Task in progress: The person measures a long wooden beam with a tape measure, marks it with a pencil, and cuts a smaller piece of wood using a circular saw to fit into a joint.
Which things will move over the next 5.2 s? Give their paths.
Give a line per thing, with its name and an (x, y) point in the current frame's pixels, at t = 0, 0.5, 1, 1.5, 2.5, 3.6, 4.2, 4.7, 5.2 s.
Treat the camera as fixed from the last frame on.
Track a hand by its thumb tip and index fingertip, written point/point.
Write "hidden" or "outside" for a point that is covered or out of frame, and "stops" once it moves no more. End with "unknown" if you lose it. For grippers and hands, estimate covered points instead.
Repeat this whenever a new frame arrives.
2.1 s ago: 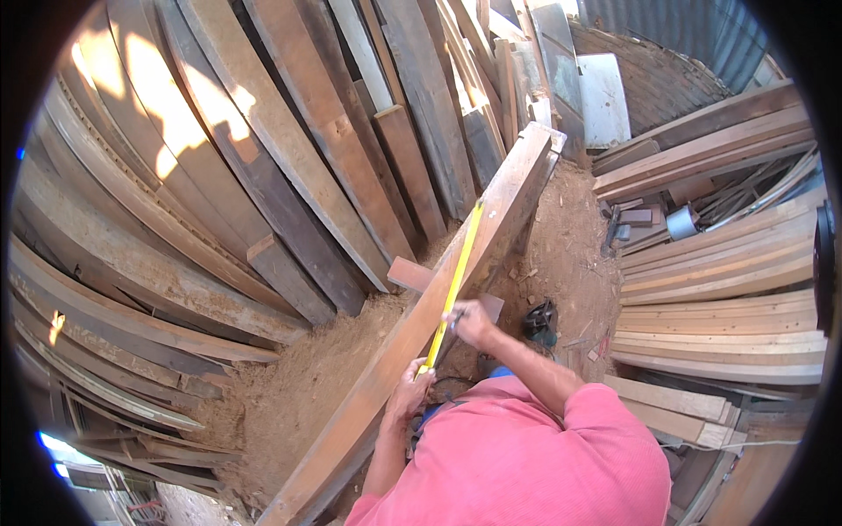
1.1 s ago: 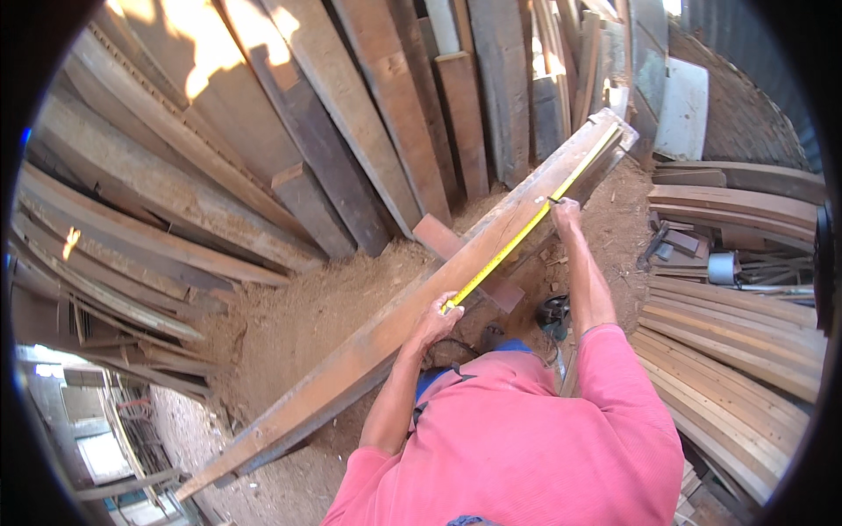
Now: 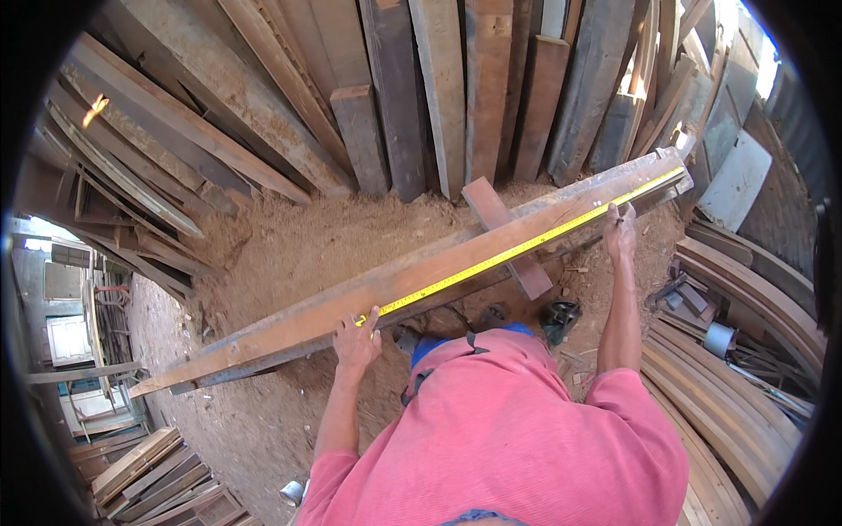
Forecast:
yellow tape measure: (360, 321) (362, 320) (362, 320) (362, 321) (445, 338) (387, 319) (345, 320) (342, 313) (343, 307)
dark pencil: (621, 217) (495, 239) (490, 246) (487, 251) (461, 302) hidden hidden hidden hidden
left hand: (376, 337)/(375, 309) (378, 336)/(375, 309) (378, 336)/(377, 309) (379, 336)/(377, 309) (447, 320)/(452, 317) (233, 372)/(237, 364) (251, 337)/(257, 341) (246, 346)/(237, 349) (254, 353)/(252, 356)
right hand: (609, 204)/(621, 206) (485, 245)/(483, 247) (478, 258)/(477, 257) (477, 261)/(476, 259) (444, 301)/(448, 306) (388, 331)/(380, 313) (342, 325)/(345, 314) (346, 312)/(347, 306) (330, 322)/(328, 308)

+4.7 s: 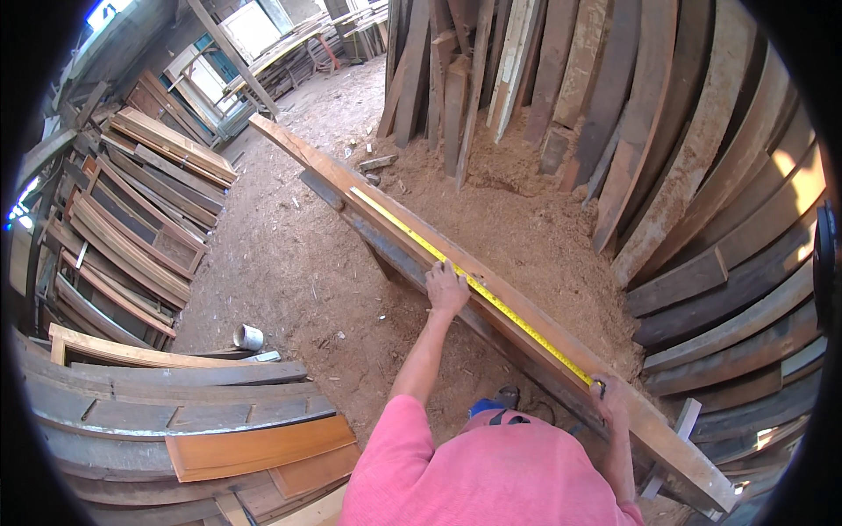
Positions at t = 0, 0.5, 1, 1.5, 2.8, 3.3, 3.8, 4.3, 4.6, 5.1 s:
yellow tape measure: (596, 387) (582, 372) (665, 451) (672, 445) (598, 449) (606, 443) (630, 470) (628, 465) (628, 460) (628, 468)
long wooden beam: (500, 292) (500, 292) (500, 292) (500, 292) (571, 376) (583, 388) (605, 415) (610, 415) (608, 411) (625, 420)
left hand: (463, 276)/(446, 263) (455, 286)/(445, 283) (447, 275)/(437, 257) (449, 288)/(442, 273) (505, 341)/(535, 307) (506, 347)/(528, 317) (555, 374)/(567, 347) (580, 369)/(565, 350) (586, 370)/(571, 353) (595, 377)/(600, 355)
right hand: (595, 387)/(594, 381) (573, 375)/(580, 362) (653, 452)/(664, 439) (660, 450)/(670, 437) (612, 436)/(606, 436) (615, 437)/(613, 432) (641, 461)/(633, 464) (643, 457)/(633, 458) (645, 455)/(637, 449) (648, 459)/(639, 459)

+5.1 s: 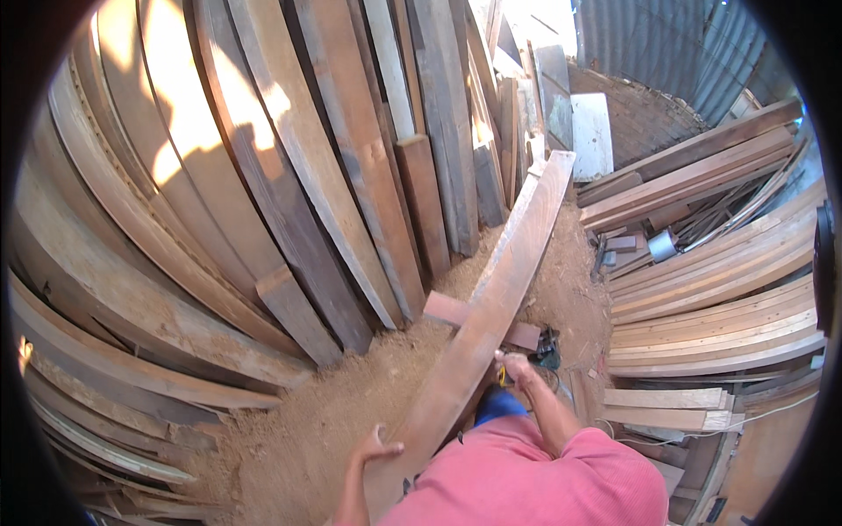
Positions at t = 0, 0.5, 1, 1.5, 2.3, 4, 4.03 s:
yellow tape measure: (503, 375) (532, 249) (535, 240) (531, 242) (519, 232) (525, 242) (525, 241)
dark pencil: hidden (532, 241) (537, 241) (534, 241) (510, 294) (533, 260) (532, 260)
long wooden beam: (450, 381) (470, 375) (479, 373) (478, 370) (476, 374) (475, 367) (474, 367)
left hand: (401, 447)/(381, 426) (456, 380)/(437, 376) (455, 384)/(438, 382) (452, 385)/(437, 385) (454, 381)/(440, 381) (448, 387)/(434, 387) (448, 386)/(433, 386)
right hand: (494, 350)/(494, 356) (524, 247)/(532, 230) (524, 243)/(530, 227) (522, 245)/(526, 229) (496, 298)/(491, 298) (522, 255)/(530, 229) (522, 255)/(531, 230)

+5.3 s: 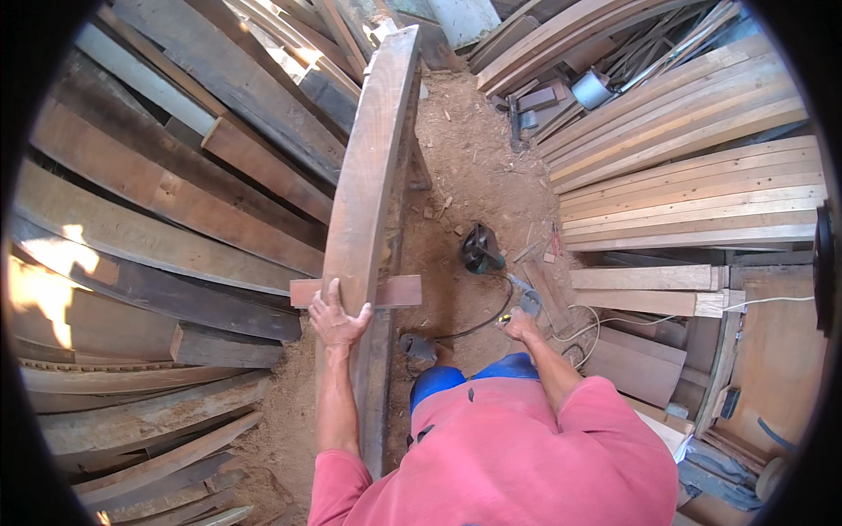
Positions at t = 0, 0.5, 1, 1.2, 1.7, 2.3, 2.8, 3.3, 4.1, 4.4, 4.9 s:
yellow tape measure: (505, 320) (518, 302) (522, 306) (521, 301) (479, 309) stops
dark pencil: hidden hidden hidden (517, 310) (521, 292) (521, 292) hidden hidden hidden hidden hidden
long wooden beam: (345, 309) (330, 306) (342, 362) stops
short flat wooden guide board: (546, 296) (546, 296) (546, 296) (546, 296) (548, 298) (555, 308) (500, 245) (367, 320) (304, 307) stops
left hand: (365, 308)/(333, 280) (349, 324)/(321, 294) (338, 323)/(293, 304) (338, 325)/(293, 305) (314, 335)/(265, 318) (352, 324)/(306, 303) (374, 319)/(342, 293) (472, 388)/(462, 376) (387, 388)/(360, 355) (385, 383)/(369, 352) (381, 385)/(368, 356)
right hand: (498, 323)/(513, 315) (519, 310)/(521, 309) (520, 313)/(523, 307) (522, 309)/(527, 300) (549, 298)/(557, 287) (568, 304)/(572, 298) (525, 240)/(531, 239) (384, 296)/(387, 281) (368, 335)/(369, 333) (369, 329)/(369, 326) (371, 335)/(375, 337)

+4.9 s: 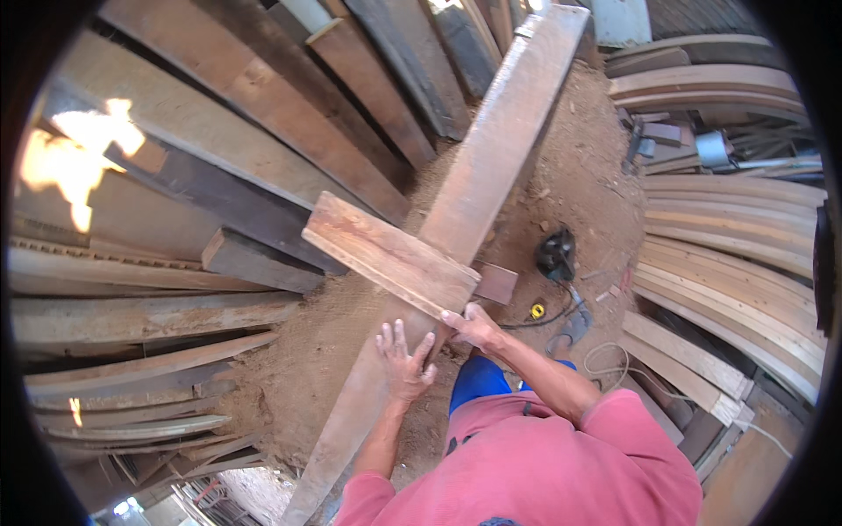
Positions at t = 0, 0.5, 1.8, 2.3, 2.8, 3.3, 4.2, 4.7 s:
teal circular saw: (555, 255) (555, 255) (596, 332) (512, 318) (513, 320) (501, 317) (466, 319) (449, 310)
left hand: (429, 365)/(431, 334) (417, 375)/(417, 347) (422, 355)/(419, 326) (431, 348)/(429, 320) (432, 356)/(383, 325) (433, 359)/(386, 329) stops
right hand: (444, 315)/(443, 314) (535, 319)/(540, 313) (597, 348)/(595, 331) (528, 342)/(525, 306) (522, 337)/(518, 316) (516, 333)/(511, 313) (490, 344)/(480, 326) (473, 333)/(464, 319)

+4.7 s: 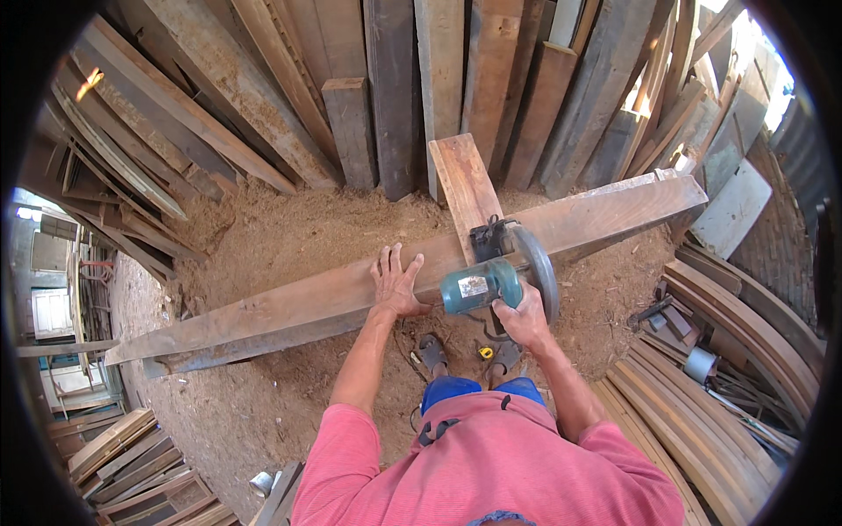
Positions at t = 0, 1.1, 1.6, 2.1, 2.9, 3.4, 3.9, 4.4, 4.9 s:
teal circular saw: (500, 275) (491, 249) (487, 234) (476, 202) (544, 209) (605, 391) (582, 392) (579, 364) (552, 354)
left hand: (427, 311)/(419, 257) (425, 311)/(420, 258) (425, 310)/(420, 258) (425, 311)/(420, 257) (428, 308)/(421, 256) (407, 303)/(414, 251) (390, 303)/(400, 253) (373, 303)/(389, 259) (394, 306)/(407, 257)
right hand: (500, 303)/(500, 290) (490, 270)/(491, 259) (485, 252)/(486, 241) (473, 213)/(473, 207) (548, 221)/(548, 209) (599, 386)/(604, 377) (565, 395)/(569, 392) (558, 371)/(560, 367) (511, 377)/(512, 374)

